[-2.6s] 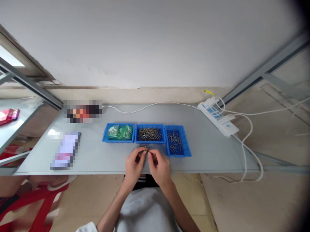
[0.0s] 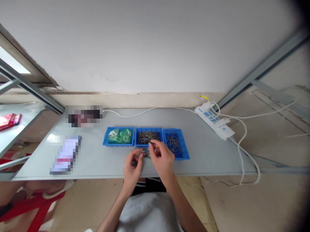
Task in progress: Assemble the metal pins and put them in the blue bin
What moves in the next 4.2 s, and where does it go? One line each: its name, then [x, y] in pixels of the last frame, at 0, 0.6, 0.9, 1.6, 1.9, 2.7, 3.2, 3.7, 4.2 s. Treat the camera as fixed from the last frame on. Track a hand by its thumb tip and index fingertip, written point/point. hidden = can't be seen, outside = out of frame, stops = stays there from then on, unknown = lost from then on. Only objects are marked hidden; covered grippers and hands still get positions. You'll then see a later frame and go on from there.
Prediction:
metal pin: hidden [150, 155] [148, 155] [147, 153] [146, 152] [147, 155] [147, 156] [150, 135] hidden
left hand: [141, 154]/[142, 151] [138, 153]/[141, 153] [140, 153]/[142, 153] [142, 153]/[144, 155] [143, 154]/[146, 154] [145, 155]/[146, 155] [145, 156]/[147, 156] [132, 154]/[135, 153] [134, 153]/[137, 153]
right hand: [151, 144]/[149, 142] [150, 158]/[149, 154] [151, 156]/[150, 157] [150, 153]/[150, 156] [149, 154]/[149, 156] [149, 158]/[147, 155] [149, 158]/[148, 155] [150, 138]/[148, 135] [149, 156]/[149, 157]

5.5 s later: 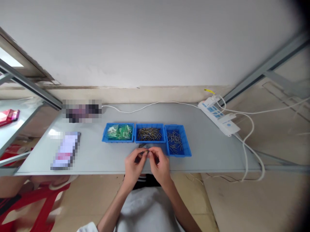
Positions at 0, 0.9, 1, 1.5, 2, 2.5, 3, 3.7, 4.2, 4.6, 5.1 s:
metal pin: [148, 151] [146, 143] [147, 133] hidden hidden hidden hidden hidden hidden hidden hidden
left hand: [146, 153]/[148, 152] [143, 151]/[144, 148] [140, 151]/[142, 148] [135, 151]/[137, 150] [137, 150]/[139, 149] [145, 152]/[146, 152] [146, 152]/[147, 152] [145, 153]/[146, 151] [132, 150]/[136, 149] [136, 150]/[139, 149] [145, 153]/[149, 151]
right hand: [151, 153]/[149, 151] [147, 144]/[145, 142] [148, 137]/[146, 132] [149, 155]/[147, 152] [149, 154]/[147, 156] [149, 153]/[147, 153] [153, 153]/[150, 148] [148, 153]/[146, 150] [145, 146]/[144, 145] [148, 152]/[147, 155] [147, 153]/[147, 154]

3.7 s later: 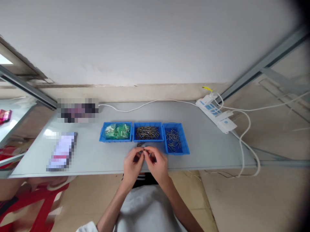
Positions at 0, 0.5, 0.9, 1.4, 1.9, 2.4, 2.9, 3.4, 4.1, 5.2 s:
left hand: [143, 152]/[144, 150] [130, 149]/[134, 148] [134, 149]/[137, 148] [143, 152]/[147, 150] [143, 151]/[147, 147] [144, 151]/[147, 149] [144, 152]/[146, 152] [143, 152]/[145, 148] [133, 149]/[136, 147] [143, 152]/[145, 151]
right hand: [147, 151]/[145, 149] [143, 145]/[142, 144] [146, 150]/[145, 153] [146, 151]/[145, 152] [148, 153]/[148, 154] [148, 152]/[147, 152] [147, 153]/[146, 151] [146, 147]/[146, 146] [145, 153]/[144, 155] [149, 152]/[147, 150]

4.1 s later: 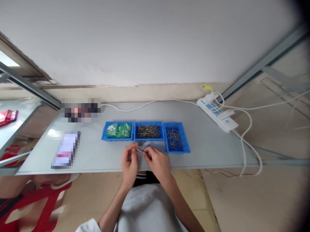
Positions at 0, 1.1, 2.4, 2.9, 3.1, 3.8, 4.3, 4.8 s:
left hand: [134, 148]/[137, 146] [144, 150]/[146, 149] [134, 149]/[138, 147] [144, 151]/[147, 150] [145, 152]/[149, 150] [146, 151]/[147, 151] [146, 151]/[147, 151] [144, 151]/[145, 150]
right hand: [147, 152]/[145, 154] [150, 151]/[148, 149] [149, 150]/[148, 146] [149, 152]/[147, 153] [150, 151]/[149, 152] [169, 152]/[170, 146] [168, 153]/[169, 147] [148, 152]/[145, 147]

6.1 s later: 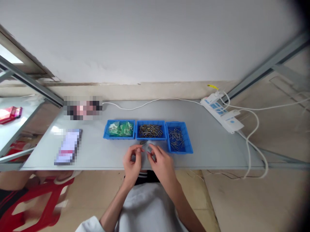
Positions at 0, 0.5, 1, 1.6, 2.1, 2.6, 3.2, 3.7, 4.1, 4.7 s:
metal pin: hidden [146, 149] [143, 152] [144, 150] [147, 147] [147, 150] [148, 148] [147, 148] [174, 142] hidden
left hand: [139, 149]/[141, 148] [140, 148]/[143, 147] [133, 148]/[136, 148] [138, 147]/[141, 147] [147, 150]/[148, 151] [147, 150]/[147, 151] [147, 150]/[147, 150] [147, 151]/[147, 150] [144, 148]/[145, 149] [135, 148]/[138, 148]
right hand: [151, 151]/[149, 146] [150, 150]/[147, 150] [146, 153]/[143, 151] [147, 151]/[145, 153] [150, 149]/[149, 150] [151, 150]/[148, 149] [152, 150]/[149, 149] [150, 150]/[148, 150] [174, 145]/[174, 141] [146, 148]/[142, 148]

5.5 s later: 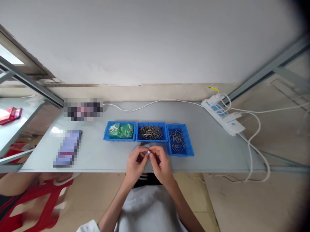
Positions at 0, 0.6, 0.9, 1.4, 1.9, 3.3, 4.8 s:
metal pin: hidden hidden hidden [141, 147] [141, 147] [141, 147] [147, 152]
left hand: [147, 153]/[149, 153] [147, 154]/[149, 153] [147, 153]/[149, 152] [135, 153]/[139, 152] [91, 146]/[79, 138] [132, 152]/[136, 150] [145, 153]/[147, 153]
right hand: [151, 154]/[149, 150] [150, 154]/[150, 151] [154, 156]/[154, 155] [158, 156]/[155, 153] [149, 155]/[145, 154] [142, 152]/[138, 146] [149, 155]/[147, 152]

